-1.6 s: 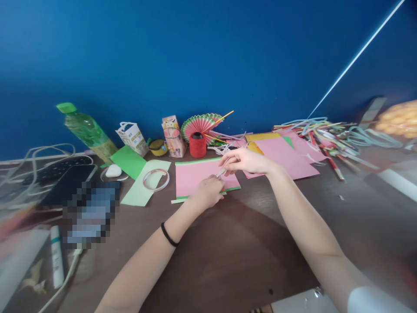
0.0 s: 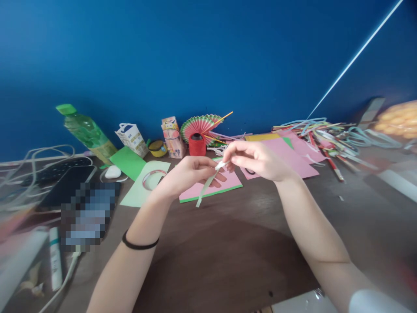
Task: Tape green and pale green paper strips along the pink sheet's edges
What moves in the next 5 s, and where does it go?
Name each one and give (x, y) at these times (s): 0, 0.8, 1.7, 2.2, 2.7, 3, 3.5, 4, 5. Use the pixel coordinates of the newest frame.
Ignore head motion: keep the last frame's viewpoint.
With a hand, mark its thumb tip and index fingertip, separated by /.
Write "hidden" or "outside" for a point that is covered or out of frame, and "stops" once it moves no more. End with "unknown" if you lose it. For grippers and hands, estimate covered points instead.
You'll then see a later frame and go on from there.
pale green paper strip: (212, 177) (214, 184) (215, 185) (216, 185) (217, 183) (217, 182) (219, 180) (220, 168) (214, 166)
left hand: (218, 173)/(222, 174) (221, 177)/(230, 180) (223, 178)/(230, 181) (221, 178)/(231, 178) (222, 178)/(230, 179) (222, 178)/(231, 179) (222, 178)/(231, 179) (223, 175)/(227, 175) (214, 174)/(214, 179)
right hand: (230, 159)/(226, 163) (231, 166)/(230, 164) (231, 168)/(230, 163) (230, 168)/(232, 163) (230, 168)/(230, 163) (230, 169)/(230, 164) (227, 171)/(228, 165) (224, 168)/(225, 164) (217, 169)/(220, 172)

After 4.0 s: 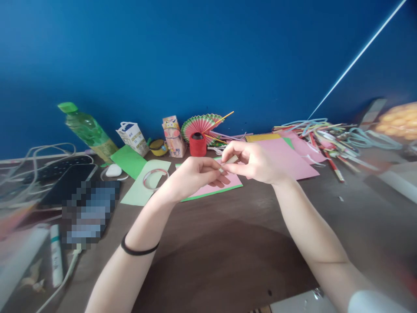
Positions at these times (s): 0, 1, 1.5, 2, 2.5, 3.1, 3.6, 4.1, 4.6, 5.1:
pale green paper strip: (221, 168) (215, 166) (204, 163) (202, 184) stops
white tape roll: (155, 178) (155, 178) (155, 178) (158, 180) (169, 166) (201, 162) (199, 166) (203, 164) (203, 161) (201, 159)
left hand: (224, 175)/(227, 175) (215, 174)/(215, 179) (201, 179)/(199, 186) (169, 183)/(163, 184) (170, 173)/(168, 170) (201, 172)/(202, 167) (199, 161)/(209, 165) (205, 166)/(212, 171) (202, 164)/(205, 173) (200, 163)/(203, 168)
right hand: (225, 168)/(226, 164) (217, 169)/(220, 172) (221, 166)/(223, 170) (225, 174)/(227, 177) (223, 170)/(221, 163) (213, 165)/(201, 154) (212, 162)/(204, 154) (213, 157)/(217, 159) (213, 159)/(218, 162) (211, 162)/(218, 164)

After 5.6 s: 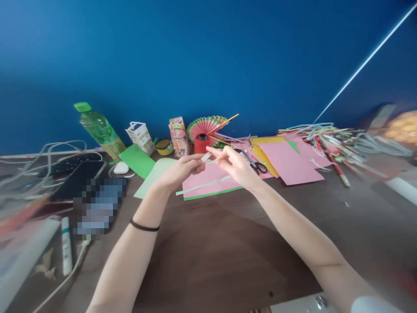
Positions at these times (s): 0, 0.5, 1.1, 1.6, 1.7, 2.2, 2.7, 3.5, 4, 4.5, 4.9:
pale green paper strip: (205, 184) (205, 184) (205, 184) (205, 184) (205, 185) (210, 175) (213, 159) (217, 162) stops
white tape roll: (204, 159) (172, 167) (168, 171) stops
left hand: (200, 162)/(203, 167) (177, 170)/(180, 173) (207, 170)/(204, 172) (201, 180)/(199, 179) (198, 187)/(198, 180) (198, 182)/(197, 178) (205, 168)/(202, 164) (214, 161)/(215, 168) (215, 162)/(217, 169) (217, 164)/(216, 171) (217, 165)/(215, 172)
right hand: (217, 160)/(224, 162) (212, 163)/(214, 165) (211, 168)/(209, 167) (230, 178)/(223, 173) (232, 179)/(225, 174) (233, 177)/(225, 175) (233, 168)/(225, 166) (225, 151)/(216, 151) (220, 153)/(223, 167) stops

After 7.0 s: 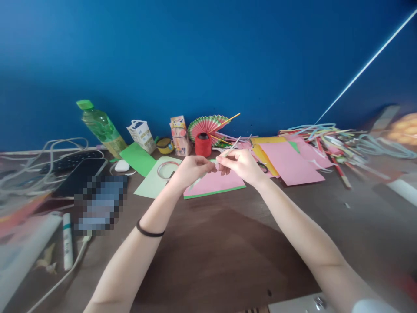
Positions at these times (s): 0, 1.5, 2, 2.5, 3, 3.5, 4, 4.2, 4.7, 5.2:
pale green paper strip: (216, 163) (217, 161) (217, 162) (217, 162) (217, 164) (211, 166) (203, 181) stops
white tape roll: (169, 170) (169, 170) (169, 170) (169, 170) (169, 170) (169, 170) (172, 170) (173, 170) (192, 156) (204, 160)
left hand: (216, 164)/(214, 170) (215, 159)/(213, 168) (218, 166)/(216, 173) (214, 169)/(213, 172) (213, 170)/(214, 173) (208, 171)/(207, 174) (184, 172)/(187, 172) (178, 178)/(179, 173) (193, 163)/(194, 160) (208, 170)/(211, 156)
right hand: (217, 158)/(219, 168) (218, 157)/(221, 167) (219, 157)/(222, 166) (221, 155)/(223, 165) (217, 159)/(221, 168) (220, 157)/(223, 167) (225, 171)/(224, 174) (226, 172)/(227, 174) (223, 158)/(217, 154) (216, 164)/(205, 151)

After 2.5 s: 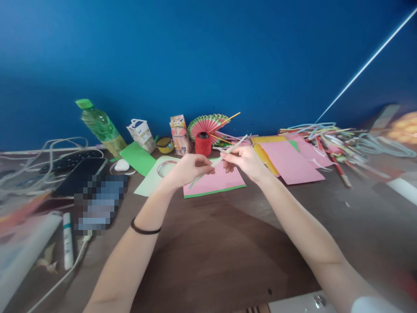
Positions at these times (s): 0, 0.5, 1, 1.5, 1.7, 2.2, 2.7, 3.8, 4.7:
pale green paper strip: (218, 161) (217, 163) (211, 165) (203, 180) stops
white tape roll: (168, 169) (168, 169) (168, 169) (172, 169) (173, 169) (192, 155) (205, 159) (205, 161) (200, 158)
left hand: (214, 168)/(213, 171) (213, 169)/(214, 172) (208, 170)/(207, 174) (184, 172)/(187, 171) (178, 177)/(179, 172) (193, 163)/(194, 159) (208, 169)/(211, 155) (207, 164)/(206, 163) (204, 161)/(201, 160)
right hand: (221, 154)/(223, 165) (217, 158)/(221, 167) (220, 156)/(224, 167) (225, 170)/(224, 173) (226, 171)/(227, 174) (223, 157)/(217, 153) (217, 163)/(205, 150) (217, 159)/(213, 158) (256, 171)/(255, 165)

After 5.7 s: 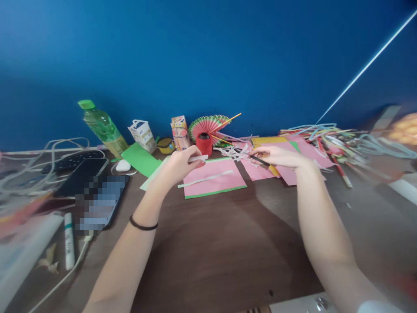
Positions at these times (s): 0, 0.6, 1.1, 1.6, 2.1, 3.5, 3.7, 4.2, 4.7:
white tape roll: (199, 159) (202, 170) (203, 171) (204, 172) stops
black-handled scissors: (257, 159) (245, 169) stops
left hand: (201, 162)/(199, 160) (204, 168)/(205, 166) (208, 169)/(209, 167) stops
right hand: (251, 161)/(248, 159) (253, 172)/(243, 170) (252, 176)/(240, 175) stops

